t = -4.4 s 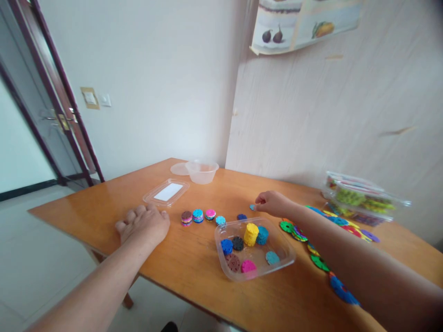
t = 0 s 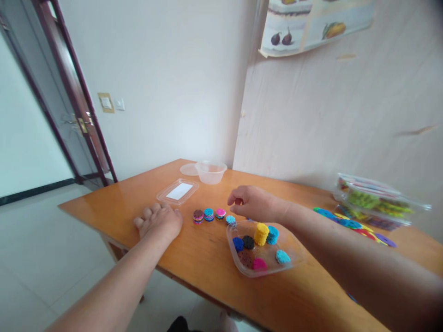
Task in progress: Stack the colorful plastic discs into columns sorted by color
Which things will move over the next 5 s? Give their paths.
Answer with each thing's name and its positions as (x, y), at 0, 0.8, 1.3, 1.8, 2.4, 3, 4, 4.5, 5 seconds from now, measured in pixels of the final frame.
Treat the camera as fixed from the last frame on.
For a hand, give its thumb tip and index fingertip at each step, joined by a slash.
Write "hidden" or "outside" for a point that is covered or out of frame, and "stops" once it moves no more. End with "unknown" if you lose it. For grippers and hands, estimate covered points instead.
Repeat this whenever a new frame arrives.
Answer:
teal plastic disc: (208, 212) (213, 205) (271, 219) (274, 226) (273, 230) stops
right hand: (235, 209)/(232, 207) (216, 211)/(215, 204) (275, 223)/(269, 216) (280, 229)/(274, 221) (267, 220)/(262, 214) (211, 215)/(211, 207) (258, 260)/(251, 260) (230, 225)/(224, 222) (199, 220)/(200, 209)

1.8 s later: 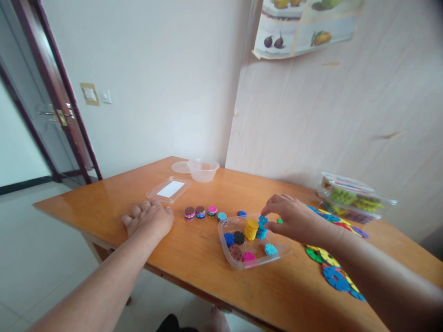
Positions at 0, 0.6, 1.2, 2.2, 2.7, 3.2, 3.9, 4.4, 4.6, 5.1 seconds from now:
brown plastic disc: (190, 210) (190, 210) (190, 210) (190, 210) (190, 210) (190, 211) (221, 226) (235, 252) stops
right hand: (269, 224)/(263, 217) (257, 216)/(253, 210) (203, 212)/(203, 205) (248, 253)/(241, 254) (221, 221)/(215, 219) (190, 217)/(192, 206) (230, 231)/(221, 228) (246, 246)/(235, 245) (225, 222)/(219, 220) (189, 216)/(192, 207)

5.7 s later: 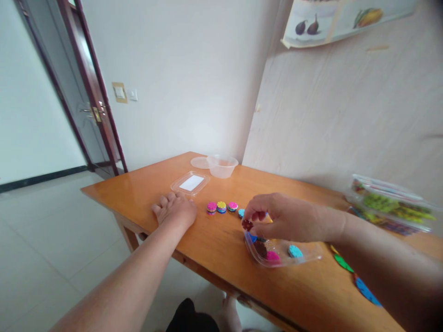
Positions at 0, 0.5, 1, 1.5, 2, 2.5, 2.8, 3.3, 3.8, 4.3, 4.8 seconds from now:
brown plastic disc: (247, 224) (261, 249) stops
left hand: (190, 201)/(180, 199) (189, 200)/(178, 198) (189, 198)/(176, 196) (188, 198)/(177, 196) (266, 196)/(253, 207) (312, 230)/(282, 244) (311, 235)/(280, 248) (321, 244)/(284, 255) (315, 238)/(278, 246) (290, 224)/(257, 223) (263, 238)/(244, 235)
right hand: (258, 230)/(247, 227) (284, 238)/(274, 239) (314, 272)/(329, 289) outside (316, 330)/outside (317, 331)/(321, 331) (317, 331)/(319, 331) (316, 327)/(319, 328) (318, 324)/(321, 327) (319, 326)/outside (322, 331)/outside

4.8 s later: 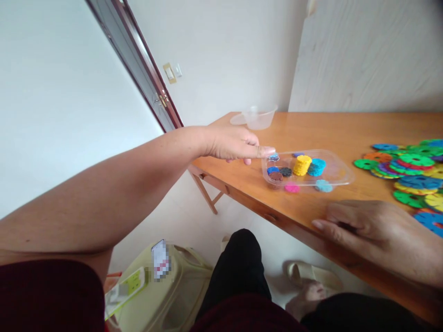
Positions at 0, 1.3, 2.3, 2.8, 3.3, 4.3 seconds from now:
pink plastic disc: hidden (241, 149) (298, 172) (297, 175) stops
left hand: (266, 156)/(258, 161) (247, 156)/(245, 151) (299, 165)/(298, 165) (295, 171)/(299, 176) (295, 173)/(294, 176) (292, 177)/(290, 176)
right hand: (322, 228)/(348, 239) (317, 220)/(331, 233) (317, 218)/(328, 229) stops

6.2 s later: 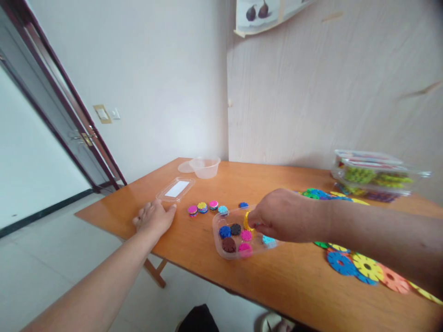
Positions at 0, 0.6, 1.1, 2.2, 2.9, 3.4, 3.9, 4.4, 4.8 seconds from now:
pink plastic disc: (246, 235) (246, 236) (244, 235) (245, 248) (245, 248) (245, 248) hidden hidden hidden
pink plastic disc: (213, 203) (213, 203) (213, 203) (213, 203) (214, 203) (237, 225) (245, 247) stops
right hand: (262, 224)/(264, 230) (258, 235)/(262, 240) (252, 234)/(259, 237) (232, 210)/(229, 212) (217, 206)/(215, 202) (241, 221)/(239, 226) (240, 216)/(236, 221) (196, 211)/(195, 203) (193, 213)/(193, 207)

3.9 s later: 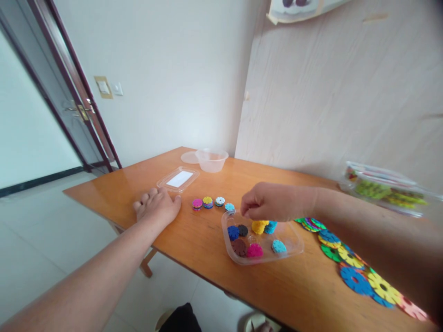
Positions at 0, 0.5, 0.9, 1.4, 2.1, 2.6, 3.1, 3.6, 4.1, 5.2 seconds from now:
pink plastic disc: (197, 202) (197, 202) (197, 198) (251, 227) (254, 251) stops
yellow plastic disc: (208, 200) (208, 200) (208, 200) (208, 200) (208, 200) (208, 200) (208, 200) (208, 199) (229, 203) (259, 241)
right hand: (253, 216)/(247, 221) (202, 205)/(200, 196) (199, 206)/(198, 200) (257, 223)/(253, 229) (267, 241)/(258, 247) (263, 222)/(255, 228) (244, 198)/(238, 196) (209, 206)/(208, 196) (234, 210)/(227, 202) (218, 207)/(217, 205)

